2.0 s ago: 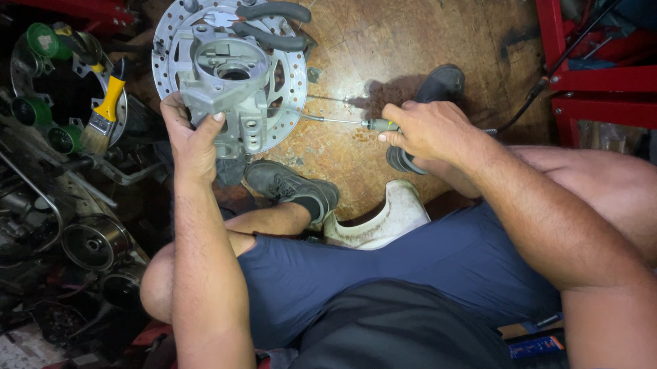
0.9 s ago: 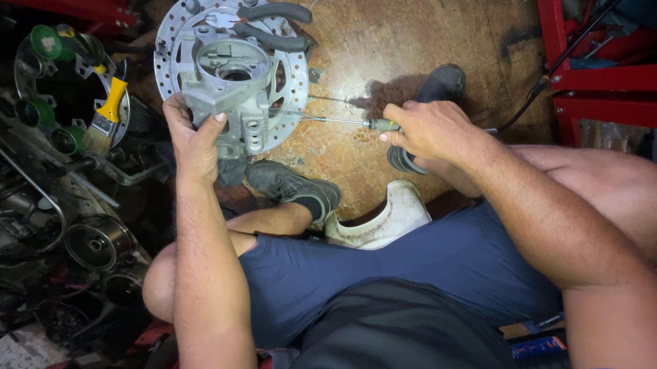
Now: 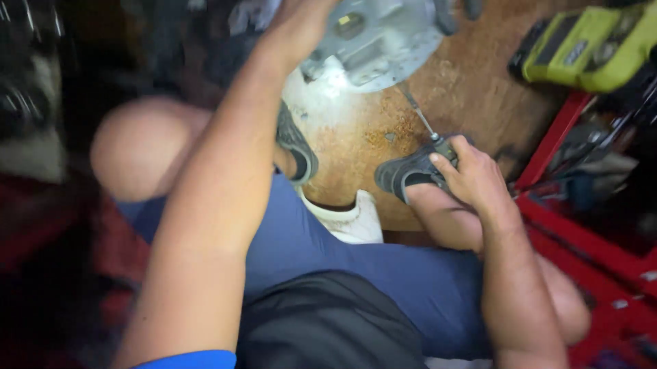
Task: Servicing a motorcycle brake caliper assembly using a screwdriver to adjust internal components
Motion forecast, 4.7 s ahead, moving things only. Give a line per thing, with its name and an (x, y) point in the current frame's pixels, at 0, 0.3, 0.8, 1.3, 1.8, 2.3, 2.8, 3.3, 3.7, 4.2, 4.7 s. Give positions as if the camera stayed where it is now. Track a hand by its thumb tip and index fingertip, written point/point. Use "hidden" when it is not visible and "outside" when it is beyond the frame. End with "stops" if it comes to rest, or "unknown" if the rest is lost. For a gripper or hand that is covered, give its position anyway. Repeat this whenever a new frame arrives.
aluminium cylinder head: (372, 36) (367, 36) (351, 52) (338, 65) (338, 49) (362, 51) (363, 53) stops
left hand: (304, 1)/outside (244, 45)/(240, 29) (262, 127)/(255, 113) (261, 98)/(249, 77) (265, 89)/(251, 69) (339, 27)/(322, 3) (345, 15)/outside (345, 20)/(331, 4) stops
right hand: (435, 158)/(449, 150) (435, 155)/(449, 147) (434, 154)/(454, 151) (438, 161)/(458, 156) (442, 153)/(463, 151) (442, 156)/(460, 151) stops

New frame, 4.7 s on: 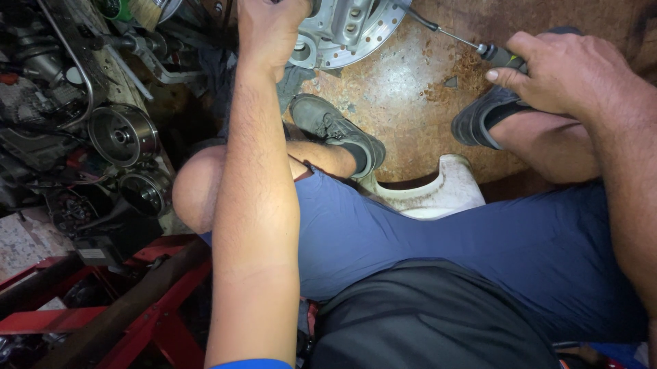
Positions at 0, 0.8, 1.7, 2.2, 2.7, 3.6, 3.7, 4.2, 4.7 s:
aluminium cylinder head: (335, 25) (338, 22) outside outside outside outside stops
rotary tool flex-shaft handpiece: (499, 56) (500, 57) (514, 65) hidden hidden hidden hidden hidden hidden
left hand: outside/(271, 2) (301, 3)/outside (293, 14)/outside outside outside outside outside stops
right hand: (491, 76)/(522, 61) (492, 78)/(521, 59) (500, 80)/(508, 62) (523, 76)/(545, 73) (511, 73)/(522, 47) (535, 64)/(549, 45) (533, 64)/(549, 45) (530, 70)/(546, 55) (530, 74)/(550, 63)

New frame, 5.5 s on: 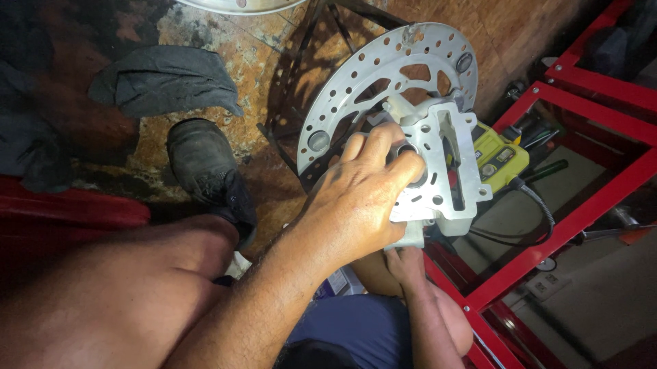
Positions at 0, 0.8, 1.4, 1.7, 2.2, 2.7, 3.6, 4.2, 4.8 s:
aluminium cylinder head: (433, 170) (432, 170) (433, 169) (433, 169) (434, 170) (441, 193) (430, 177) (433, 189) (428, 193)
left hand: (395, 224)/(408, 182) (397, 223)/(408, 182) (393, 225)/(407, 181) (394, 225)/(407, 182) (393, 225)/(408, 183) (408, 240)/(417, 194) (393, 231)/(404, 185) (394, 239)/(410, 189) (396, 246)/(411, 185)
right hand: (382, 242)/(387, 240) (382, 244)/(386, 246) (381, 244)/(385, 249) (383, 238)/(388, 246) (384, 239)/(388, 250) (376, 234)/(384, 231) (497, 164)/(522, 157) (437, 190)/(438, 178) (371, 234)/(372, 222)

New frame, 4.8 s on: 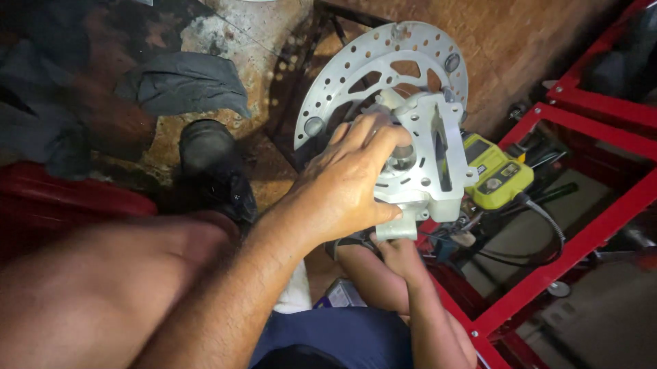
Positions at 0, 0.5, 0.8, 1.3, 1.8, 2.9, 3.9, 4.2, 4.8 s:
aluminium cylinder head: (419, 160) (414, 156) (416, 162) (418, 181) (414, 188) (405, 195) (407, 155) (400, 157) (398, 160)
yellow and black screwdriver: hidden hidden hidden outside hidden outside outside (622, 211) (604, 176)
left hand: (390, 216)/(402, 150) (387, 216)/(397, 149) (390, 222)/(401, 155) (395, 230)/(405, 157) (395, 238)/(403, 166) (400, 234)/(398, 164) (398, 230)/(395, 223) (396, 222)/(384, 204) (403, 221)/(409, 219)
right hand: (374, 236)/(376, 226) (407, 225)/(419, 206) (453, 203)/(462, 193) outside unknown

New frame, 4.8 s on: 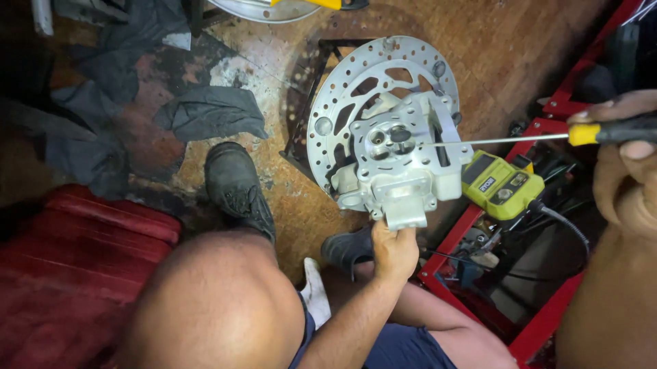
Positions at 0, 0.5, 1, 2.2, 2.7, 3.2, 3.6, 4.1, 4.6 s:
aluminium cylinder head: (400, 157) (407, 162) (406, 160) hidden hidden (404, 170) (416, 164) (414, 167) (410, 165)
yellow and black screwdriver: (590, 134) (581, 124) (581, 118) outside outside outside outside outside (578, 173)
left hand: (411, 215)/(417, 213) (411, 222)/(416, 229) (412, 219)/(418, 220) unknown
right hand: (631, 145)/(611, 116) (619, 129)/(645, 89) (618, 126)/(631, 83) outside outside outside outside outside (593, 181)/(649, 157)

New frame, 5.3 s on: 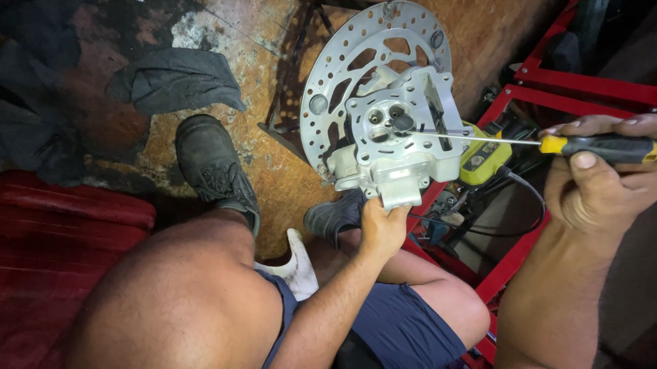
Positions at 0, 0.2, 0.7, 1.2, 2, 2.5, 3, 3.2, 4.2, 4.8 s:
aluminium cylinder head: (396, 136) (397, 135) (397, 136) (396, 136) (402, 142) (392, 148) (391, 152) (391, 155) (395, 139) (393, 140)
yellow and black screwdriver: (560, 146) (564, 143) (557, 148) (562, 142) (603, 134) outside outside outside (617, 150) (565, 151)
left hand: (410, 201)/(411, 199) (409, 202)/(410, 201) (408, 204)/(409, 205) (408, 200)/(408, 203) (405, 197)/(407, 185) (415, 201)/(404, 190) (414, 202)/(415, 188) (414, 200)/(417, 186) (407, 204)/(419, 195) (414, 203)/(423, 199)
right hand: (576, 155)/(626, 131) (579, 154)/(628, 128) (573, 159)/(623, 135) (582, 154)/(627, 129) (611, 142)/(612, 146) outside outside outside (646, 155)/(651, 131) (591, 146)/(617, 127)

